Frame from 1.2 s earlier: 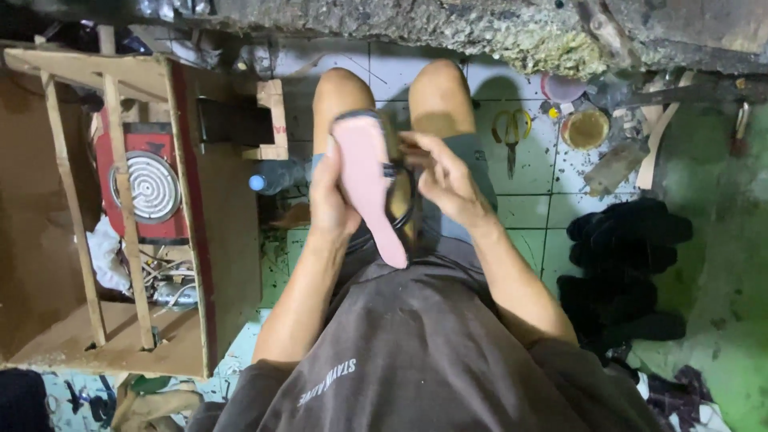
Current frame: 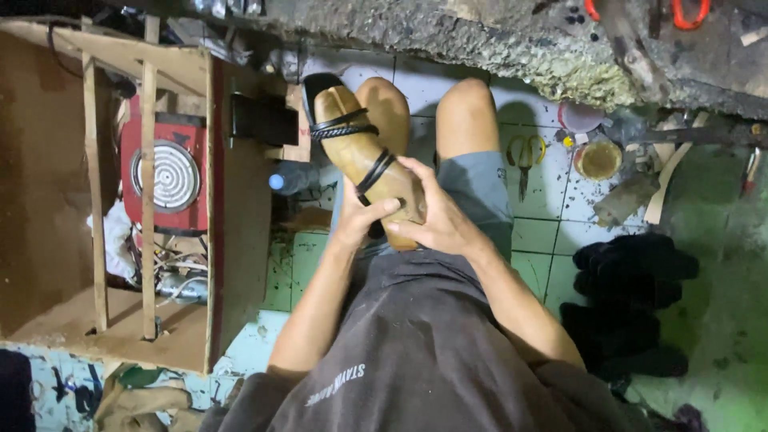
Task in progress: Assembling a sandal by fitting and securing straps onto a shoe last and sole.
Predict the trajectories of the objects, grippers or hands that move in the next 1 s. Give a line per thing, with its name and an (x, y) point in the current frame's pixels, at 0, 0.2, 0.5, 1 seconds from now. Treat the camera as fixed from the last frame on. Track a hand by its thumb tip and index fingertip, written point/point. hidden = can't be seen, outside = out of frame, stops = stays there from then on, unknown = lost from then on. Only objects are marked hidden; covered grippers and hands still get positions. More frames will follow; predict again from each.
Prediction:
black strappy sandal with pink sole: (349, 150) (350, 173) (353, 173) (351, 101)
wooden shoe last: (370, 166) (369, 187) (390, 211) (404, 251)
left hand: (395, 202)/(366, 150) (379, 185)/(360, 161) (388, 200)/(373, 156) (289, 111)/(398, 99)
right hand: (383, 224)/(395, 148) (384, 240)/(386, 168) (407, 258)/(408, 189) (406, 224)/(408, 182)

